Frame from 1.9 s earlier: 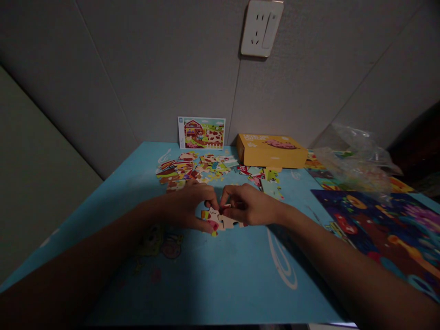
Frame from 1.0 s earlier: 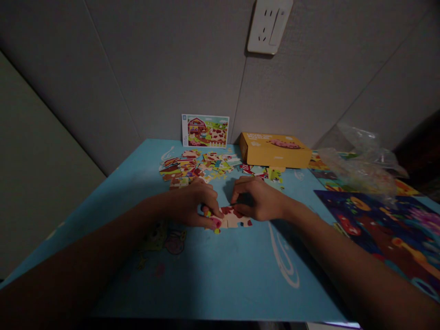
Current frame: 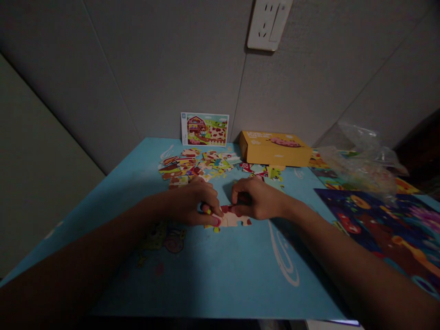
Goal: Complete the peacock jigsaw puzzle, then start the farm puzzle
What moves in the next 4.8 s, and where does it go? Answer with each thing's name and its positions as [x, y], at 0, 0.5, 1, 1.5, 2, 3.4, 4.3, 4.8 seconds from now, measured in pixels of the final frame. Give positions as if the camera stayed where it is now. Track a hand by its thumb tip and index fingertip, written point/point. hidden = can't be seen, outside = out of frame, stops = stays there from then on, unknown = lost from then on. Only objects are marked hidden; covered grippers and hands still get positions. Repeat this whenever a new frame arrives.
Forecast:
cow head puzzle piece with pink snout: [211, 216] [212, 217] [216, 216] [218, 214] stops
green patterned puzzle piece: [275, 172] [275, 172] [275, 172] [275, 172] [275, 172] [268, 174] [253, 181] [233, 184]
left hand: [218, 224]/[219, 222] [218, 222]/[218, 222] [219, 236]/[222, 213] [219, 232]/[219, 207] [226, 210]/[220, 199] [225, 216]/[244, 187] [216, 190]/[210, 168] [222, 204]/[235, 183]
right hand: [236, 211]/[236, 206] [231, 215]/[234, 206] [231, 215]/[238, 210] [232, 215]/[242, 212] [233, 212]/[243, 213] [269, 162]/[267, 157] [252, 191]/[247, 180] [238, 182]/[238, 183]

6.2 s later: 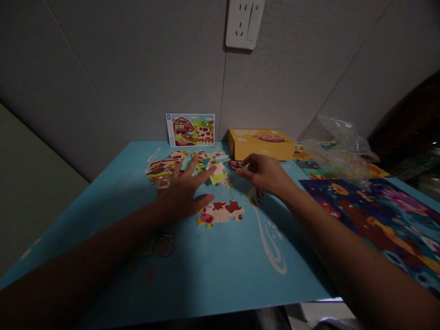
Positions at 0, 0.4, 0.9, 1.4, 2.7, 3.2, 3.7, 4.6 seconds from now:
white and green puzzle piece: [254, 197] [252, 195] [228, 184] hidden hidden hidden hidden hidden
left hand: [209, 194]/[213, 167] [205, 187]/[199, 163] [213, 220]/[229, 187] [202, 186]/[195, 168] [202, 184]/[196, 166] [201, 185]/[200, 162] [196, 180]/[192, 159] [207, 188]/[215, 173]
right hand: [236, 174]/[242, 171] [244, 194]/[256, 193] [229, 172]/[232, 170] [248, 172]/[256, 169] [245, 170]/[251, 169] [238, 172]/[246, 169] [234, 176]/[240, 166] [231, 184]/[242, 180]

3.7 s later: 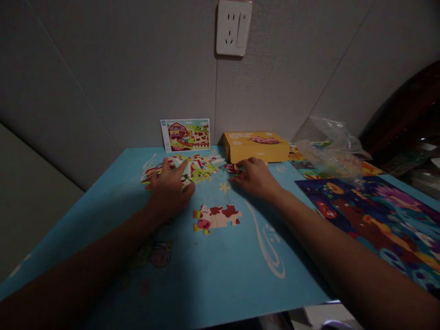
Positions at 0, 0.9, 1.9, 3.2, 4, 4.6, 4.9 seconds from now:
pink puzzle piece: hidden [238, 179] [212, 186] hidden hidden hidden hidden
lime green puzzle piece: hidden hidden hidden hidden [212, 180] [224, 191] [222, 196]
left hand: [193, 185]/[188, 164] [203, 193]/[211, 178] [203, 194]/[210, 173] [192, 186]/[195, 177] [206, 193]/[206, 168] [208, 242]/[219, 216] [209, 238]/[216, 218]
right hand: [231, 180]/[236, 170] [228, 187]/[238, 183] [220, 178]/[217, 174] [244, 173]/[240, 166] unknown

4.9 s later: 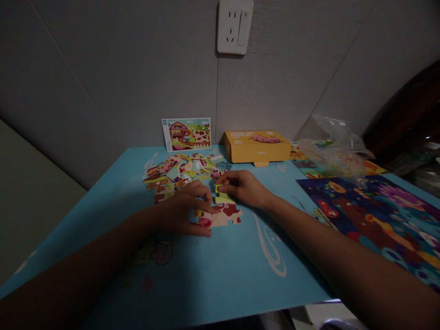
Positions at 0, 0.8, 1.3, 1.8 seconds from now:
right hand: [218, 190]/[216, 187] [219, 195]/[215, 189] [218, 196]/[215, 191] [219, 198]/[217, 198]

